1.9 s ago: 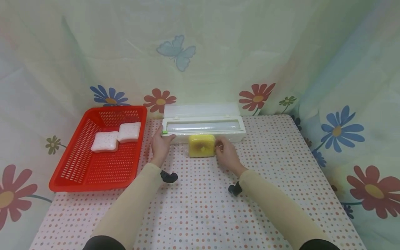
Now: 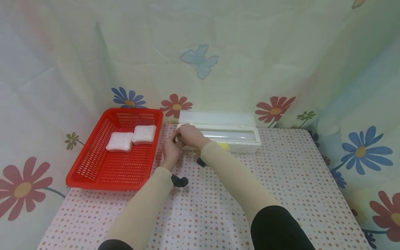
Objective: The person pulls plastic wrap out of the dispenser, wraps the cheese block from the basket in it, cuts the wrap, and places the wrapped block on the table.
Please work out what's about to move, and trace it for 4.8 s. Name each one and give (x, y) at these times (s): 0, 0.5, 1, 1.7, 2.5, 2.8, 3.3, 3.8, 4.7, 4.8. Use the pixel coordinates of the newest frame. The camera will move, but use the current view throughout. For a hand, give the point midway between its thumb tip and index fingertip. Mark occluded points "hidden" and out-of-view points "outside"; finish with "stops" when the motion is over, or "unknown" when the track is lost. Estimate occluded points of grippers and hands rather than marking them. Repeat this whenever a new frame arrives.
right hand: (187, 137) (191, 139) (198, 140) (220, 141) (247, 142) (248, 142) (250, 142) (262, 142) (266, 142) (266, 142)

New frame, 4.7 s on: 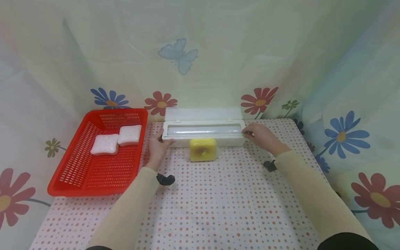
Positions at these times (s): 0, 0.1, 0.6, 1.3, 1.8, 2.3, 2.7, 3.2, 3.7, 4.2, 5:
yellow cheese block in plastic wrap: (202, 150) (202, 150) (202, 150) (202, 150) (204, 150) (203, 149) (203, 150) (206, 155) (205, 160) (203, 164) (203, 165)
left hand: (177, 134) (177, 134) (177, 140) (194, 146) (197, 145) (199, 141) (199, 141) (202, 149) (201, 150) (201, 154) (200, 161)
right hand: (252, 135) (253, 134) (247, 144) (234, 142) (229, 142) (229, 141) (227, 140) (227, 145) (227, 150) (226, 151) (227, 155)

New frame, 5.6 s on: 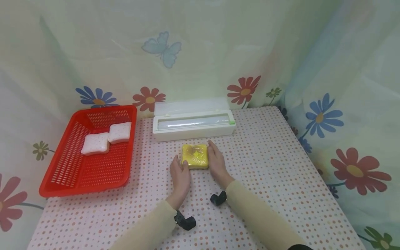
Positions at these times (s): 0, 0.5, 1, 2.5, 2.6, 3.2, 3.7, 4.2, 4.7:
yellow cheese block in plastic wrap: (195, 156) (195, 156) (200, 158) (203, 154) (203, 154) (203, 162) stops
left hand: (189, 158) (201, 162) (202, 159) (201, 151) (201, 152) (202, 160) (201, 162) (185, 160) (140, 169)
right hand: (218, 143) (207, 141) (218, 160) (222, 146) (223, 146) (220, 156) (220, 159) (212, 155) (201, 166)

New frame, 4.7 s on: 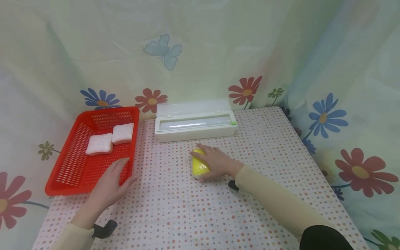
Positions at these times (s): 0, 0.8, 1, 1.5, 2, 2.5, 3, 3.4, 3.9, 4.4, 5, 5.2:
yellow cheese block in plastic wrap: (203, 164) (203, 163) (203, 164) (203, 163) (216, 148) (256, 143) (260, 157) stops
left hand: (141, 169) (134, 183) stops
right hand: (203, 166) (204, 164) (204, 164) (203, 163) (220, 148) (260, 144) (264, 157) (263, 159) (262, 160) (263, 160) (245, 143) (233, 147)

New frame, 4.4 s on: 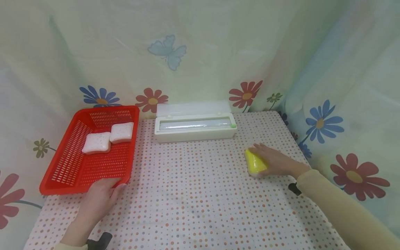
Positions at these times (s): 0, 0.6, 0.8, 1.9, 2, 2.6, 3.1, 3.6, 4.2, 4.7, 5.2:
left hand: (134, 184) (133, 185) (133, 183) (175, 122) (176, 124) (175, 126) (173, 124) (172, 122) stops
right hand: (262, 162) (245, 145) (233, 149) (236, 122) (235, 123) (235, 126) (236, 122) (235, 116) stops

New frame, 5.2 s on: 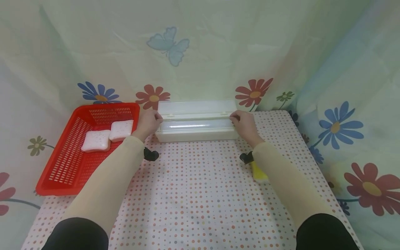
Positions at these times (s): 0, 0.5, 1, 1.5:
left hand: (170, 121) (169, 119) (167, 117) (164, 113)
right hand: (240, 118) (240, 116) (243, 113) (247, 108)

